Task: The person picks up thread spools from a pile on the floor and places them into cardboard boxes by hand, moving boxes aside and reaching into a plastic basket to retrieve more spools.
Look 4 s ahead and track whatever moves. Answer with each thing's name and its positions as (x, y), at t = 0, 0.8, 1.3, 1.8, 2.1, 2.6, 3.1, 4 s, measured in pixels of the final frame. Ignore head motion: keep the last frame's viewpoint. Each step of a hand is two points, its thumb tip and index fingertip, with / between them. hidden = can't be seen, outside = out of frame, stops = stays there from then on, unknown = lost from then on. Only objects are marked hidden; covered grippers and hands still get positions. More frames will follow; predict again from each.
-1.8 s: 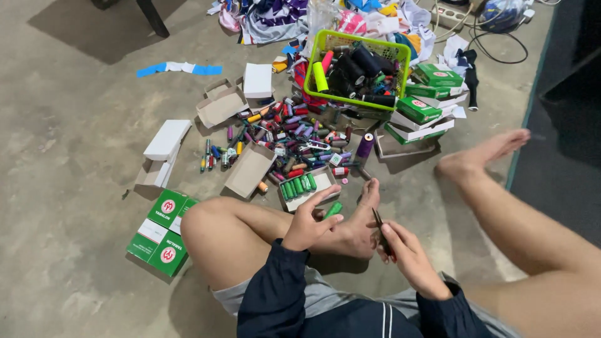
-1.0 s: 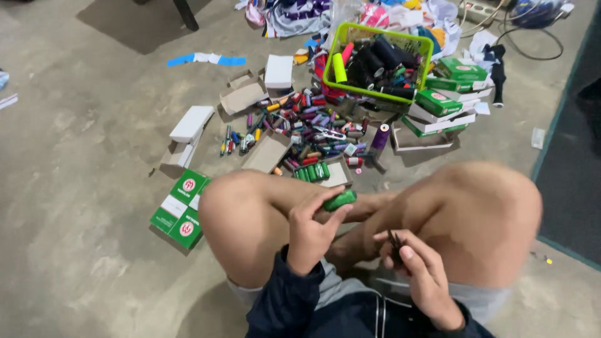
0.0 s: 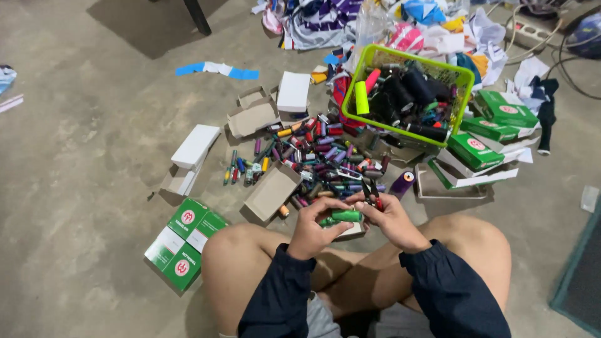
green thread spool: (347, 216) (351, 221) (347, 221) (344, 223) (345, 226) (346, 232) (347, 234) (342, 223)
red and black thread snips: (373, 196) (374, 191) (380, 192) (360, 211) (360, 220) (355, 226) (356, 227) (384, 201)
left hand: (352, 224)/(347, 206) (357, 226)/(354, 204) (355, 227)/(352, 202) (352, 229)/(350, 204) (353, 232)/(351, 206) (354, 238)/(355, 211) (354, 240)/(357, 212) (350, 231)/(346, 200)
right hand: (355, 204)/(348, 201) (357, 194)/(353, 194) (385, 181)/(367, 201) (360, 210)/(377, 234) (360, 219)/(379, 237) (356, 228)/(378, 239) (357, 231)/(376, 243) (361, 216)/(360, 207)

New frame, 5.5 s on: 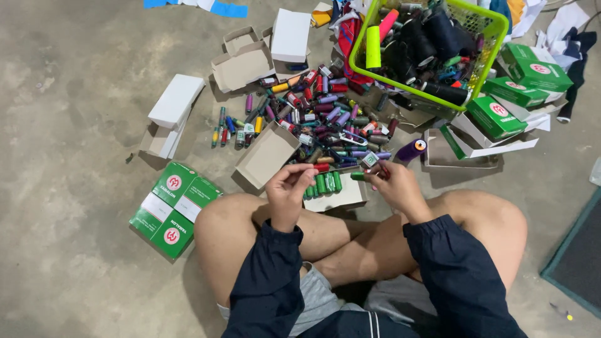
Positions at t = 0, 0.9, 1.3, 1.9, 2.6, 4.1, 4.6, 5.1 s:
green thread spool: (359, 177) (358, 162) (366, 143) (374, 136) (353, 169) (341, 182) stops
red and black thread snips: (381, 170) (378, 156) (392, 141) (400, 138) hidden (356, 150) (371, 141) (361, 148)
left hand: (314, 172)/(312, 165) (336, 190)/(341, 187) (345, 171)/(344, 165) (349, 161)/(351, 160) (321, 121)/(323, 113) (343, 155)/(342, 149) (336, 152)/(338, 142) (334, 159)/(335, 129)
right hand: (367, 177)/(372, 174) (367, 164)/(373, 163) (372, 146)/(379, 145) (384, 140)/(387, 140) (359, 169)/(366, 171) (335, 160)/(333, 151) (348, 146)/(349, 144) (341, 155)/(344, 152)

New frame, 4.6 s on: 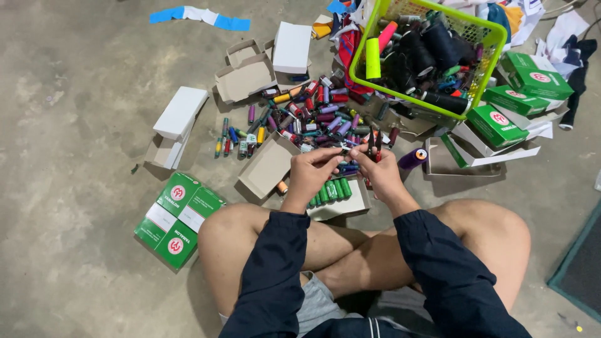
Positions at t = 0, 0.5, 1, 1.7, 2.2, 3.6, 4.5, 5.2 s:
red and black thread snips: (375, 147) (364, 155) (377, 143) (399, 139) (369, 152) (376, 145) (358, 153) (372, 147)
left hand: (339, 158)/(342, 148) (338, 166)/(339, 136) (355, 175)/(349, 147) (342, 154)/(343, 154) (335, 148)/(344, 142) (333, 142)/(352, 146) (312, 137)/(331, 128) (354, 161)/(352, 145)
right hand: (352, 153)/(353, 150) (345, 161)/(348, 158) (356, 147)/(356, 152) (376, 137)/(377, 139) (345, 154)/(347, 149) (355, 146)/(357, 152) (345, 153)/(346, 142) (351, 149)/(355, 159)

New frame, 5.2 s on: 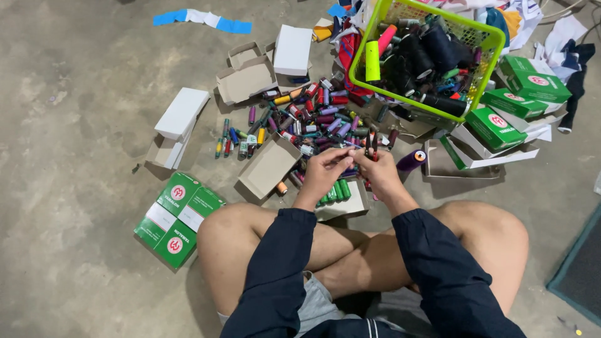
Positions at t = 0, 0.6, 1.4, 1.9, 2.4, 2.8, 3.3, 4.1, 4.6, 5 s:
red and black thread snips: (372, 147) (374, 146) (347, 169) (349, 172) (342, 162) (343, 166) (335, 175) (395, 143) (395, 157) (395, 167)
left hand: (354, 161)/(352, 146) (336, 156)/(338, 163) (320, 209)/(323, 224) (299, 194)/(301, 191) (216, 153)/(224, 162) (242, 151)/(245, 153) (329, 161)/(333, 165) (328, 175)/(328, 168) (314, 186)/(319, 182) (311, 187)/(319, 183)
right hand: (351, 150)/(356, 159) (356, 146)/(352, 152) (330, 179)/(329, 179) (329, 181)/(329, 181) (329, 169)/(329, 177) (327, 170)/(325, 169) (333, 179)/(336, 186) (385, 152)/(390, 145) (384, 165)/(390, 160) (353, 183)/(351, 179)

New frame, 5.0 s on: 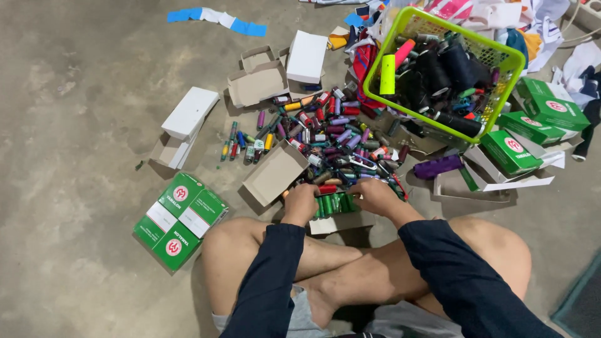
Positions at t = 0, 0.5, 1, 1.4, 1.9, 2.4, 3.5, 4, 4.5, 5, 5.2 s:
green thread spool: (344, 203) (344, 203) (344, 203) (344, 203) (344, 203) (350, 205) (321, 173) (323, 179) (322, 170) (320, 174) (321, 176)
left hand: (311, 200)/(319, 197) (313, 201)/(319, 197) (319, 202)/(321, 197) (320, 201)/(322, 198) (328, 198)/(327, 189) (344, 207)/(346, 202) (316, 177)/(320, 172) (317, 178)/(325, 177) (315, 172)/(318, 169) stops
right hand: (354, 200)/(352, 195) (350, 190)/(351, 188) (345, 191)/(348, 190) (376, 154)/(373, 156) (366, 158)/(362, 161) (367, 154)/(364, 157) (344, 184)/(342, 156) (337, 183)/(333, 177) (333, 193)/(327, 190) (339, 192)/(331, 190) (338, 190)/(331, 187)

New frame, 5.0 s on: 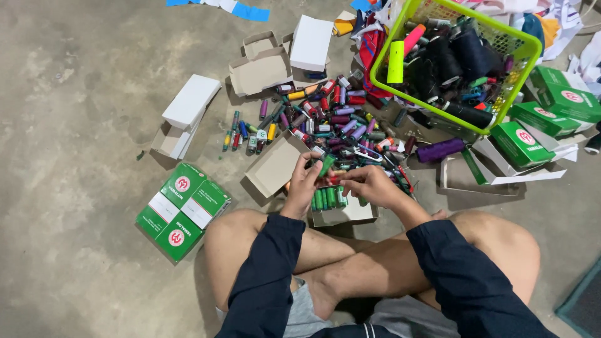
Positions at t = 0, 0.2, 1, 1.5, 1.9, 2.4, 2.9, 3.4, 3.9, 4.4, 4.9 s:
red and black thread snips: (403, 176) (403, 176) (403, 176) (403, 176) (396, 174) (388, 172) (382, 170) (368, 170) (354, 171) (352, 172) (351, 176)
green thread spool: (326, 165) (327, 168) (327, 157) (329, 161) (330, 164) (332, 165) (332, 165) (333, 166) (336, 168) stops
left hand: (320, 163)/(320, 156) (319, 164)/(322, 160) (320, 165)/(326, 160) (329, 170)/(336, 166) (336, 171)/(338, 171) (342, 175)/(343, 170) (341, 177)/(342, 170) (343, 177)/(343, 171) (343, 179)/(343, 173) stops
right hand: (345, 184)/(337, 182) (344, 182)/(337, 180) (349, 190)/(343, 188) (344, 201)/(337, 199) (369, 177)/(366, 169) (403, 179)/(408, 174) (380, 164)/(371, 164) (391, 146)/(400, 153) (352, 164)/(358, 185) (352, 169)/(359, 188) (347, 171)/(359, 188)

